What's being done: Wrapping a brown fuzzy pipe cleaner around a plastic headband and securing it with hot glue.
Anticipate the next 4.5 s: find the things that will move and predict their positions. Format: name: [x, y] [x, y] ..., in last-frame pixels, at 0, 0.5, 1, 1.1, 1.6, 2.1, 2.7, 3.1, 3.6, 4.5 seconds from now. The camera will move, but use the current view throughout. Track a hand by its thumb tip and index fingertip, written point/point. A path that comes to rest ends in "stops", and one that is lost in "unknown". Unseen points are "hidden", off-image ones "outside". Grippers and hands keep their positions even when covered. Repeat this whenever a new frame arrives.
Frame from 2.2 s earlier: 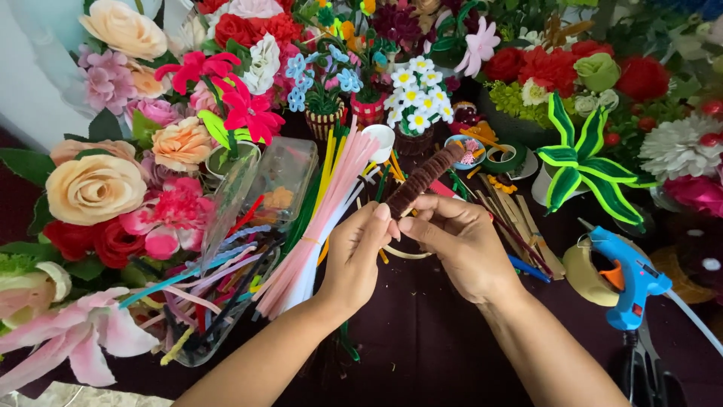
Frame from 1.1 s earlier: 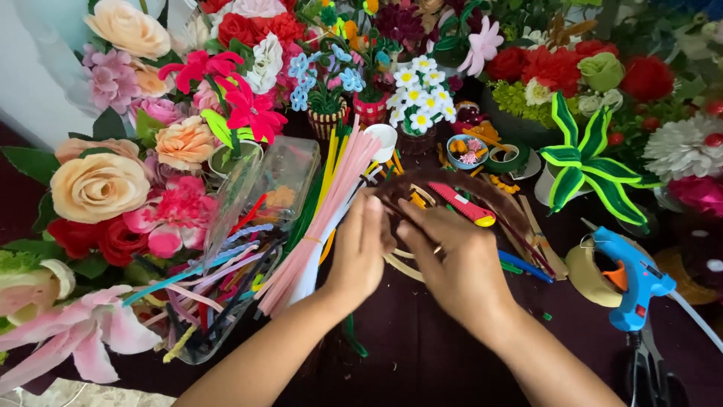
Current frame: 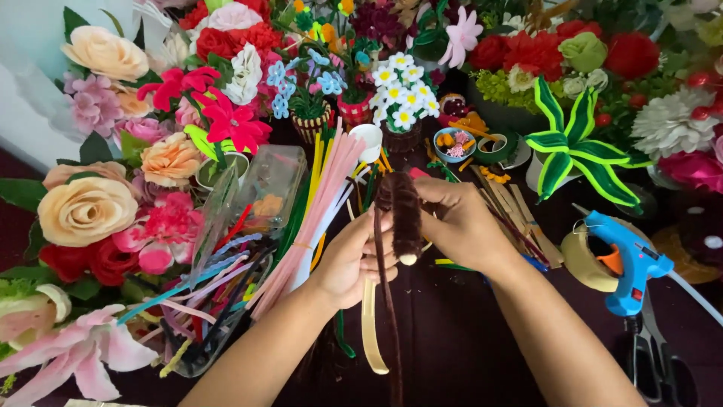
cream plastic headband partly wrapped in brown: [401, 198] [403, 200] [405, 187] [405, 187] [396, 183] [392, 183] [402, 203] [422, 260] [403, 235] [386, 193]
brown fuzzy pipe cleaner: [386, 288] [383, 283] [409, 283] [430, 281] [424, 278] [380, 209] [388, 210] [412, 254] [400, 239] [379, 211]
left hand: [379, 205]/[385, 230] [376, 210]/[385, 240] [374, 212]/[389, 237] [374, 209]/[388, 235] [370, 206]/[385, 230] [357, 201]/[370, 229] [373, 208]/[393, 241] [396, 255]/[401, 286] [397, 249]/[380, 269] [369, 224]/[384, 243]
right hand: [390, 206]/[378, 198] [396, 213]/[384, 204] [387, 211]/[394, 225] [401, 213]/[395, 208] [399, 195]/[393, 210] [386, 215]/[382, 215] [395, 212]/[391, 210] [416, 224]/[413, 228] [403, 235]/[406, 229] [391, 212]/[383, 217]

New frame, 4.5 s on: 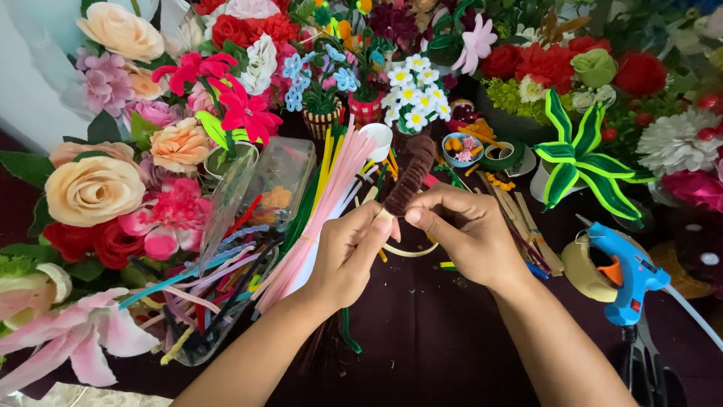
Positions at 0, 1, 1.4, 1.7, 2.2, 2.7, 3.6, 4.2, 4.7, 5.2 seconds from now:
cream plastic headband partly wrapped in brown: [404, 190] [447, 316] [439, 300] [439, 296] [414, 260] [408, 187] [440, 303] [446, 306] [440, 289] [431, 279]
brown fuzzy pipe cleaner: [395, 208] [438, 315] [430, 298] [429, 290] [414, 253] [399, 213] [429, 295] [433, 302] [430, 285] [416, 258]
left hand: [386, 220]/[399, 240] [429, 315]/[389, 314] [417, 302]/[378, 305] [420, 302]/[410, 327] [405, 270]/[402, 289] [382, 218]/[388, 236] [422, 313]/[382, 315] [434, 313]/[432, 326] [422, 287]/[407, 302] [416, 279]/[409, 295]
right hand: [408, 210]/[400, 214] [440, 338]/[435, 329] [428, 289]/[421, 300] [425, 281]/[417, 282] [427, 258]/[420, 252] [411, 224]/[407, 224] [441, 278]/[425, 274] [422, 313]/[435, 326] [420, 273]/[417, 284] [424, 268]/[426, 264]

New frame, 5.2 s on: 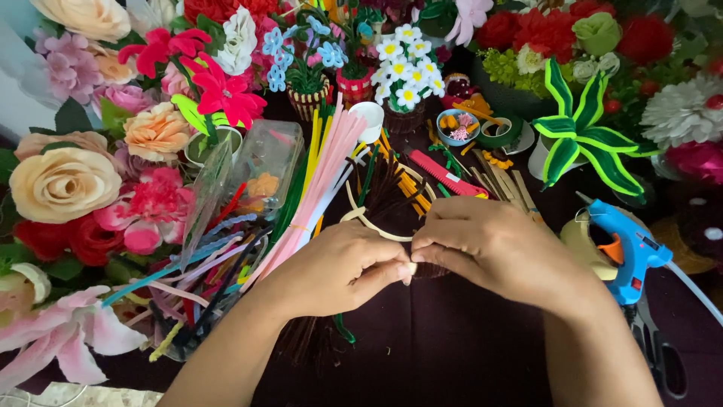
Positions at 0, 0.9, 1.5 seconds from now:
cream plastic headband partly wrapped in brown: [424, 269] [388, 174] [433, 288]
brown fuzzy pipe cleaner: [408, 246] [381, 195] [421, 279]
left hand: [407, 269]/[401, 286] [360, 196]/[374, 209] [422, 299]/[396, 293]
right hand: [416, 258]/[417, 253] [393, 210]/[390, 212] [435, 249]/[421, 246]

